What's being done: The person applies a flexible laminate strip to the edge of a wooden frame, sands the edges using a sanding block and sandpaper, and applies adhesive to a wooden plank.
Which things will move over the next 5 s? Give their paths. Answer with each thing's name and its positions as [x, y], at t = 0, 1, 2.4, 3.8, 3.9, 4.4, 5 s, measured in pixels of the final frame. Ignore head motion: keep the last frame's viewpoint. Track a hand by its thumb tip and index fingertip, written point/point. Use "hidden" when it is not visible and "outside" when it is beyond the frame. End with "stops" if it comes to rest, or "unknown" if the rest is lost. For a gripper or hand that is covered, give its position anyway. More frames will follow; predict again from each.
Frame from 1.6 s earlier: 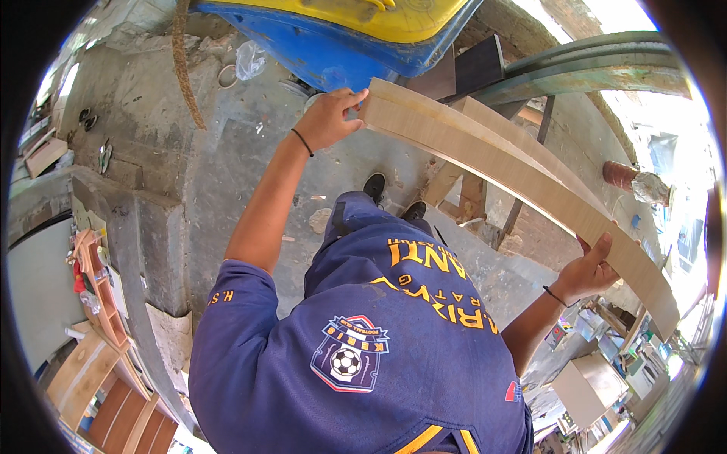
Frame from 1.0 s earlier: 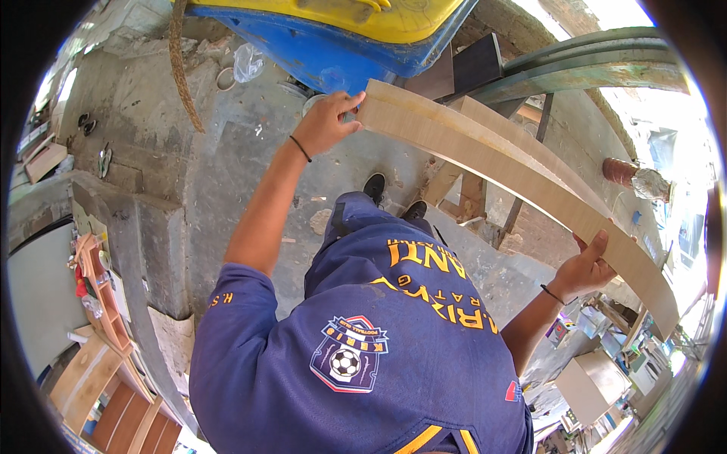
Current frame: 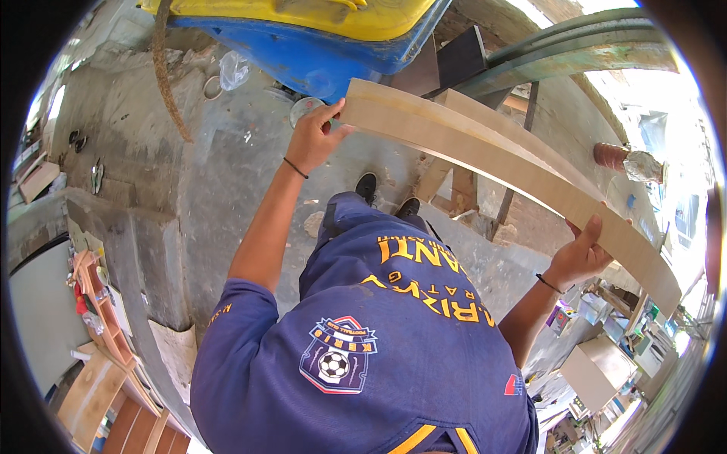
long wood-grain laminate strip: [525, 176] [535, 181] [531, 181] [526, 178] [535, 179] [547, 188] [557, 197]
left hand: [351, 131]/[345, 99] [415, 147]/[424, 109] [368, 126]/[360, 98] [452, 159]/[461, 143] [452, 159]/[461, 143] [444, 157]/[451, 142] [473, 170]/[480, 155]
right hand: [599, 218]/[625, 221] [580, 208]/[598, 203] [567, 206]/[585, 202] [568, 202]/[573, 200] [586, 213]/[590, 206] [618, 247]/[625, 238] [600, 231]/[604, 223]

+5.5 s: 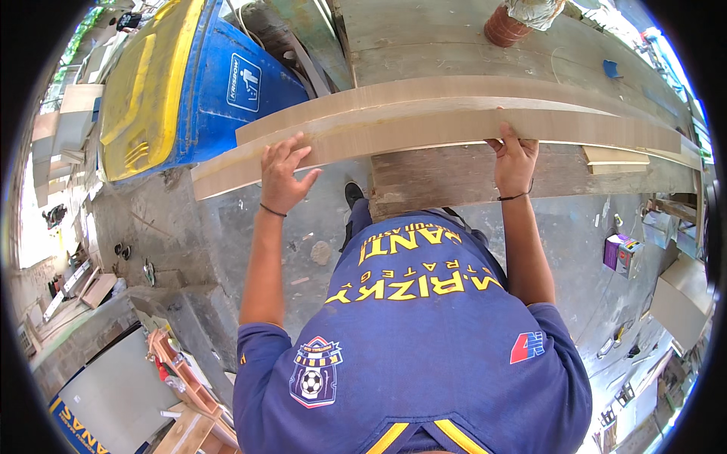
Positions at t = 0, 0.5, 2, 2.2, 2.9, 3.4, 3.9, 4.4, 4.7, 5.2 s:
long wood-grain laminate strip: [415, 129] [434, 127] [464, 119] [468, 122] [496, 122] [513, 124] [527, 124] [527, 118] [525, 117] [516, 116]
left hand: [320, 170]/[311, 148] [363, 156]/[349, 111] [423, 143]/[433, 114] [426, 142]/[435, 114] [460, 146]/[452, 112] [502, 148]/[504, 105] [516, 140]/[518, 112] stops
right hand: [507, 124]/[506, 113] [501, 128]/[502, 118] [520, 118]/[526, 111] [590, 122]/[596, 120] [581, 140]/[586, 132] [577, 140]/[582, 133] [580, 134]/[580, 127] [612, 137]/[613, 136] [607, 137]/[608, 142] [605, 138]/[606, 142]

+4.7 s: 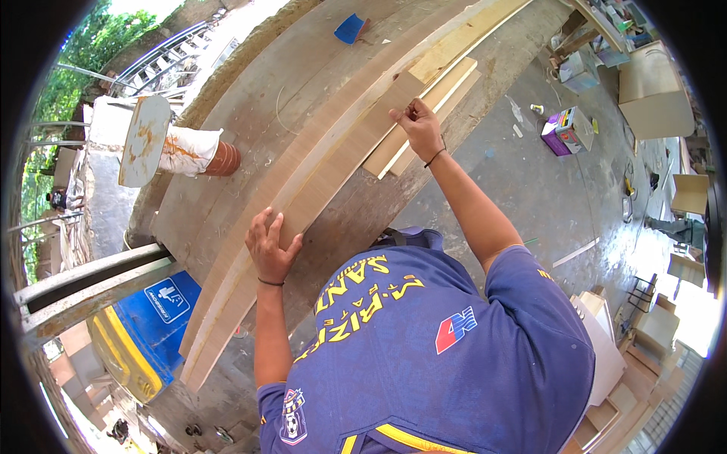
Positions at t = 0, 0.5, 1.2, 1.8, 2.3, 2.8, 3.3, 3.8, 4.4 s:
long wood-grain laminate strip: [284, 218] [280, 222] [282, 229] [292, 222] [299, 215] [292, 222] [297, 225] [289, 238] [269, 261]
left hand: [299, 236]/[281, 216] [297, 236]/[281, 216] [337, 199]/[307, 177] [365, 156]/[344, 138] [370, 155]/[339, 138] [369, 156]/[338, 132] [369, 159]/[331, 136] [320, 221]/[285, 207] [249, 303]/[226, 319]
right hand: [391, 113]/[399, 112] [391, 114]/[401, 112] [417, 94]/[419, 101] [414, 100]/[418, 103] [415, 101]/[421, 102] [407, 127]/[387, 105] [413, 137]/[391, 103] [400, 149]/[381, 104] [381, 147]/[371, 102]

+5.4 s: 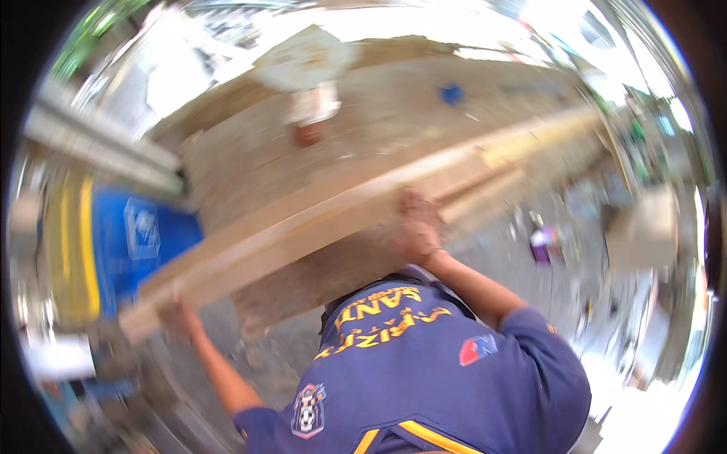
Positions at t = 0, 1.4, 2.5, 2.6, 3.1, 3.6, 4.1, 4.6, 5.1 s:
long wood-grain laminate strip: [312, 236] [312, 236] [312, 236] [312, 236] [320, 204] [328, 199] [349, 190] [383, 188] [532, 145]
long L-shaped wooden frame: [500, 145] [500, 145] [500, 145] [500, 145] [491, 148] [477, 142] [471, 142] [473, 143] [544, 136]
pair of short wooden planks: [479, 193] [479, 193] [479, 193] [479, 193] [479, 193] [477, 193] [483, 179] [491, 176] [491, 176]
left hand: [182, 299]/[165, 300] [337, 231]/[335, 184] [338, 228]/[327, 171] [340, 229]/[328, 170] [331, 227]/[327, 169] [327, 220]/[325, 165] [329, 219]/[326, 165] [355, 218]/[331, 161] [465, 177]/[456, 131]
right hand: [392, 237]/[401, 195] [499, 202]/[502, 176] [484, 168]/[463, 136] [482, 168]/[463, 135] [476, 177]/[468, 149] [474, 209]/[472, 189] [480, 189]/[484, 177] [484, 203]/[487, 197] [517, 224]/[518, 219]

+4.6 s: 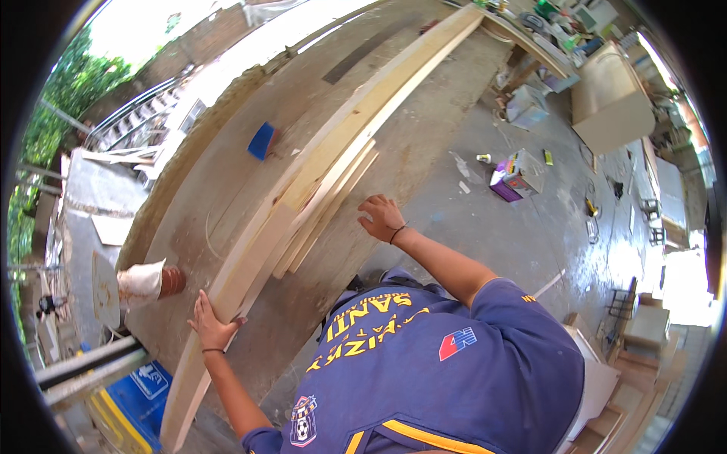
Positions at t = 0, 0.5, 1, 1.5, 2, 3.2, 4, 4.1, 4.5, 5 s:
long wood-grain laminate strip: [222, 312] [305, 175] stops
long L-shaped wooden frame: [312, 165] [320, 148] stops
black sanding block: hidden hidden [450, 1] [450, 1] [450, 1] [450, 1] [450, 1] [450, 1] [441, 2] outside
left hand: [244, 321]/[198, 290] [307, 224]/[269, 185] [354, 151]/[322, 118] [401, 96]/[374, 66] [403, 99]/[378, 70] [412, 105]/[386, 76] [448, 198]/[430, 211] [450, 202]/[434, 217] [478, 187]/[463, 203] [486, 192]/[475, 211]
right hand: [361, 220]/[360, 211] [416, 213]/[416, 205] [488, 182]/[489, 177] [494, 109]/[494, 106] [491, 17]/[490, 16] [439, 16]/[432, 8] outside outside [437, 13]/[434, 9] outside

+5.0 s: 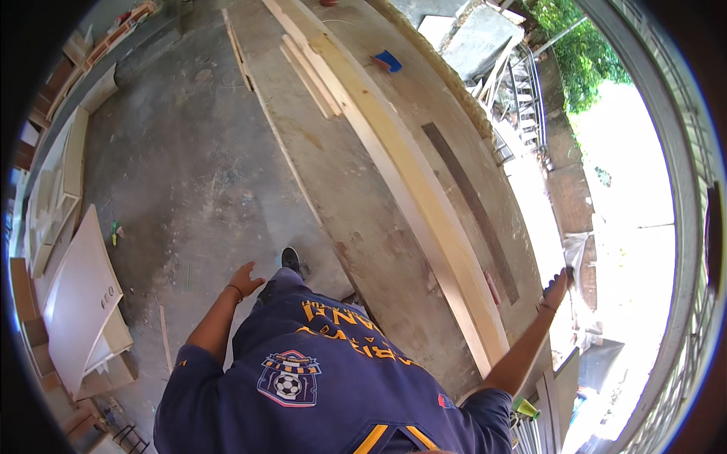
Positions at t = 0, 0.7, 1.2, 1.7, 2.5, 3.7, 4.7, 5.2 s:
black sanding block: [568, 276] [374, 73] [323, 46] [316, 33] [302, 16] [285, 4] outside outside
left hand: [261, 283]/[250, 263] [219, 208]/[211, 199] [238, 113]/[235, 108] [260, 63]/[261, 59] [215, 134]/[211, 136] [191, 134]/[186, 139] [214, 34]/[213, 38] [249, 1]/[247, 4]
right hand: [556, 267]/[557, 265] [372, 81]/[386, 71] [318, 54]/[329, 47] [316, 49]/[325, 46] [307, 42]/[318, 40] [284, 10]/[291, 7] [287, 18]/[296, 17] [282, 11]/[291, 10]

